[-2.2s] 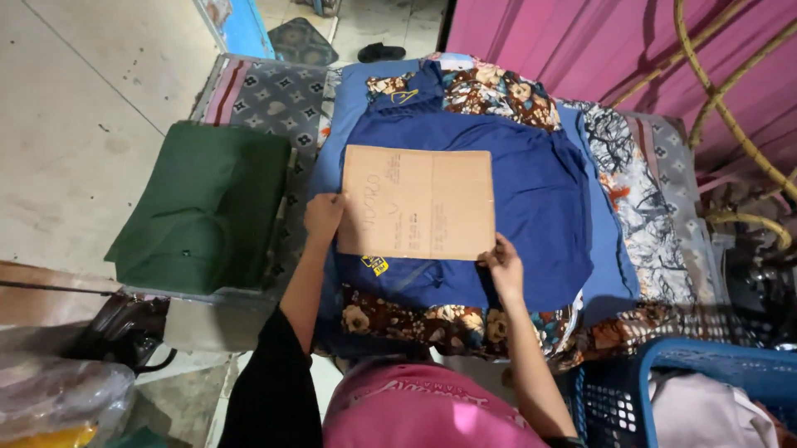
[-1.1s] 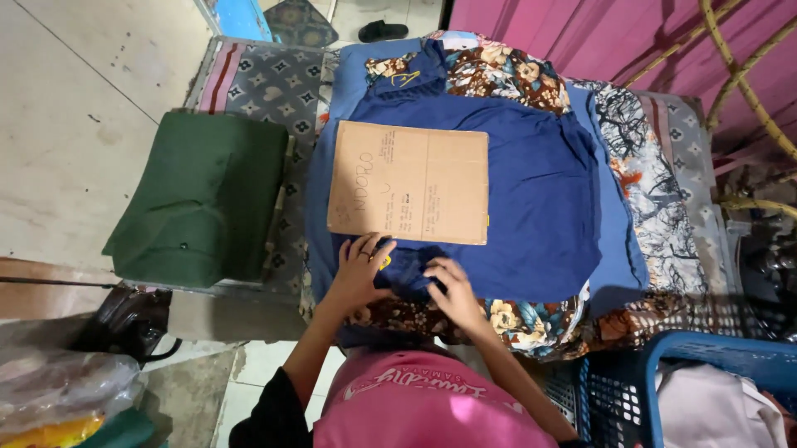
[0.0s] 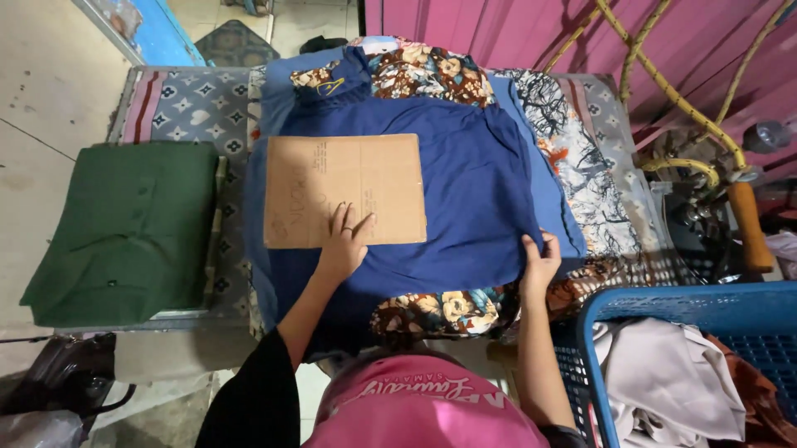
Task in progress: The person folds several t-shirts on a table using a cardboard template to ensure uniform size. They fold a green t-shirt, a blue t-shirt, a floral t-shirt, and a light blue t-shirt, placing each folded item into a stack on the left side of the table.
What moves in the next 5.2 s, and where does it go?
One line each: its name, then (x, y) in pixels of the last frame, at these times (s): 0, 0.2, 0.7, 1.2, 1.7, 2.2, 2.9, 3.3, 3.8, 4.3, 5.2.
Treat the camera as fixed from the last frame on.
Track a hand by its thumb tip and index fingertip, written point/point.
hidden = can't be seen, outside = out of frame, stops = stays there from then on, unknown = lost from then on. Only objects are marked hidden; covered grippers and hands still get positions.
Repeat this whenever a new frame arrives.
left hand: (360, 245)/(373, 215) (367, 254)/(384, 229) (369, 255)/(384, 228) (370, 259)/(382, 230) (369, 260)/(381, 229) (366, 260)/(378, 230) (368, 255)/(379, 226) (369, 253)/(380, 224) (373, 258)/(381, 229) (375, 258)/(384, 232) (292, 286)/(272, 285)
right hand: (528, 235)/(537, 238) (546, 238)/(554, 242) (527, 252)/(540, 256) (524, 207)/(544, 197) (483, 112)/(489, 117) (499, 124)/(503, 118) (518, 106)/(529, 94) (426, 104)/(428, 97) (366, 94)/(381, 98) (393, 114)/(390, 102) (537, 257)/(551, 244)

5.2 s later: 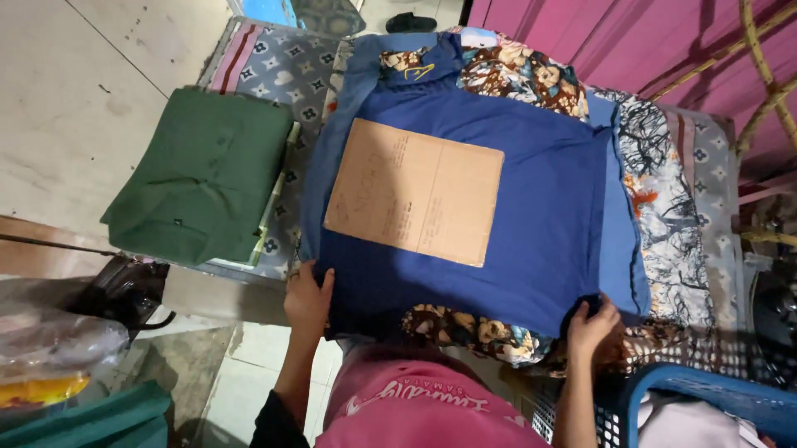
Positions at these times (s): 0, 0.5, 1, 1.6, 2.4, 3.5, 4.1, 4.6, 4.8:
brown cardboard folding template: (415, 192) (412, 189) (431, 189) stops
navy t-shirt with yellow print: (501, 218) (499, 215) (494, 222) (501, 223) (504, 212) (489, 205) (482, 206) (473, 200) (474, 199)
left hand: (331, 267)/(313, 261) (363, 241)/(346, 204) (335, 289)/(320, 304) (345, 330)/(337, 324) (323, 214)/(321, 204) (387, 38)/(385, 48) (362, 121)/(363, 118) (352, 199)/(366, 201) (354, 206)/(369, 204)
right hand: (583, 301)/(603, 293) (462, 256)/(471, 238) (449, 296)/(441, 291) (408, 333)/(405, 336) (620, 286)/(610, 290) (574, 142)/(581, 137) (603, 186)/(609, 178) (613, 239)/(609, 231) (587, 194)/(597, 190)

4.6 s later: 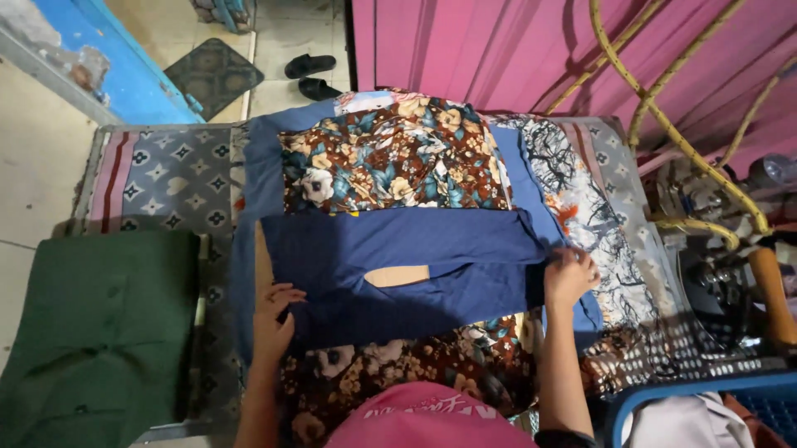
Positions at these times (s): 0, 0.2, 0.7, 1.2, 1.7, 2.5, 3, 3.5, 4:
navy t-shirt with yellow print: (417, 255) (418, 255) (414, 258) (414, 258) (398, 272) (401, 256) (397, 257) (399, 253) (380, 260)
left hand: (290, 304)/(306, 301) (294, 308)/(310, 302) (296, 314)/(310, 302) (315, 321)/(321, 306) (336, 333)/(315, 321) (296, 281)/(299, 275) (355, 287)/(337, 252) (367, 279)/(342, 245) (355, 273)/(343, 253)
right hand: (556, 259)/(551, 252) (522, 224)/(530, 219) (554, 206)/(554, 213) (339, 340)/(333, 304) (347, 333)/(344, 328) (369, 275)/(371, 272) (523, 246)/(544, 259) (517, 243)/(528, 251) (467, 234)/(482, 225)

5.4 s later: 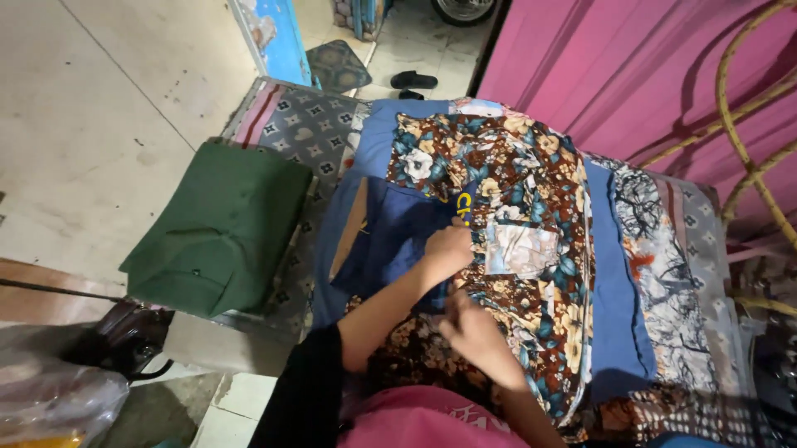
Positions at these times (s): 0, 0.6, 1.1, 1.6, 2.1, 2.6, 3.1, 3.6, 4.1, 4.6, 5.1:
brown cardboard folding template: (352, 228) hidden hidden hidden hidden (312, 139) (371, 172) (452, 217) (462, 237) (453, 232) (458, 195)
navy t-shirt with yellow print: (398, 243) (344, 193) (243, 216) (244, 226) (233, 219) (232, 218) (243, 218) (222, 227) stops
brown floral t-shirt: (498, 255) (498, 255) (498, 255) (498, 255) (498, 255) (498, 255) (498, 255) (498, 255) (498, 255) (472, 302) (480, 304)
left hand: (463, 245)/(453, 227) (328, 187)/(328, 173) (196, 272)/(178, 260) (187, 279)/(131, 280) (239, 243)/(200, 217) (241, 246)/(199, 220) (246, 250)/(205, 224) (260, 263)/(254, 244) (343, 310)/(343, 299) (369, 324)/(349, 320) (374, 333)/(381, 330)
right hand: (440, 316)/(445, 302) (309, 305)/(300, 289) (308, 194)/(291, 196) (318, 174)/(321, 177) (315, 156)/(326, 158) (337, 134)/(339, 131) outside (521, 255)/(519, 267) (528, 283)/(531, 285) (529, 292)/(534, 287) (408, 374)/(397, 368)

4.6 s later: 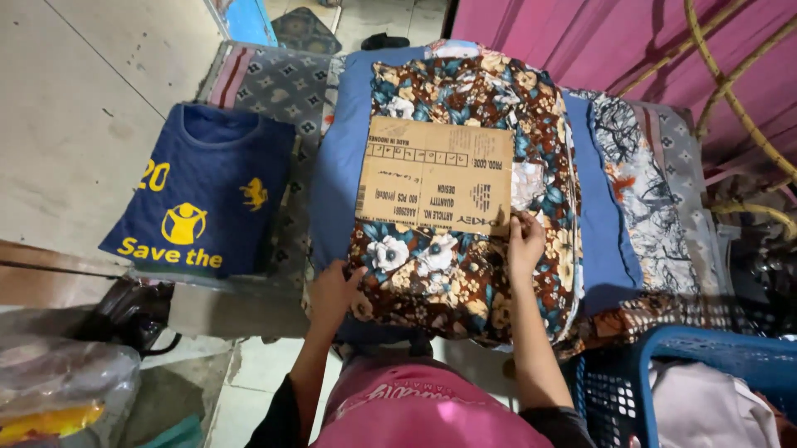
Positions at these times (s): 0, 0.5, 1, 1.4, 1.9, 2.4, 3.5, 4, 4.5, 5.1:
brown cardboard folding template: (436, 175) (437, 138) (437, 138) (437, 138) (437, 138) (437, 138) hidden hidden hidden hidden
brown floral t-shirt: (461, 239) (469, 240) (462, 233) (461, 189) (461, 170) (455, 166) (463, 190) (464, 188) (474, 181) (475, 192)
left hand: (363, 268)/(343, 269) (369, 277)/(375, 274) (352, 256)/(346, 228) (361, 160)/(363, 153) (404, 132)/(386, 117) (401, 63)/(388, 77) (358, 170)/(370, 163) (363, 180)/(372, 175) (395, 202)/(388, 195) (388, 177)/(380, 157)
right hand: (513, 219)/(517, 214) (406, 309)/(395, 306) (567, 313)/(562, 310) (571, 167)/(581, 171) (518, 147)/(534, 132) (425, 99)/(422, 39) (527, 218)/(527, 210) (553, 231)/(556, 214) (398, 178)/(397, 160) (403, 193)/(400, 188)

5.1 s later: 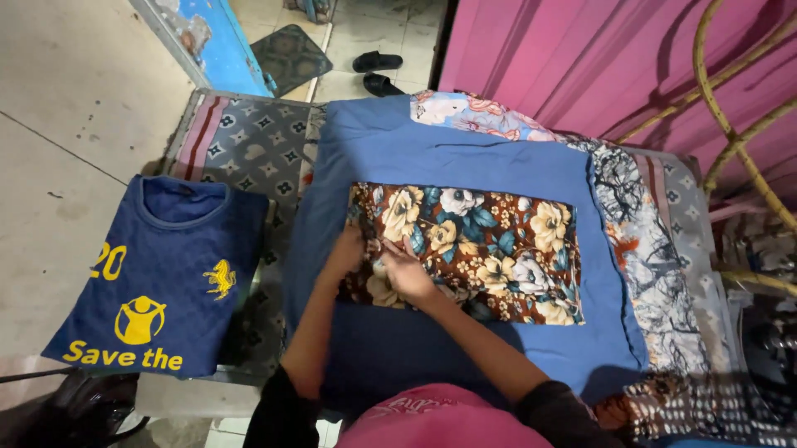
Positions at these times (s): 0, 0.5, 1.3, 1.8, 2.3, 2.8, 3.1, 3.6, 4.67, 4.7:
brown floral t-shirt: (461, 254) (453, 248) (441, 254) (418, 247) (417, 246) (403, 244) (398, 242) (255, 215) (159, 268) (160, 265)
left hand: (367, 237)/(358, 215) (371, 247)/(365, 222) (483, 288)/(479, 286) (445, 234)/(434, 230) (448, 239)/(442, 223) (490, 253)/(457, 224) (444, 233)/(431, 222) (222, 220)/(207, 209) (119, 290)/(69, 285) (122, 289)/(72, 282)
right hand: (381, 263)/(378, 257) (461, 243)/(477, 232) (545, 271)/(553, 281) (434, 266)/(441, 251) (497, 258)/(507, 247) (463, 284)/(468, 269) (403, 359)/(399, 362) (304, 257)/(281, 257) (220, 233)/(248, 209) (224, 231)/(260, 205)

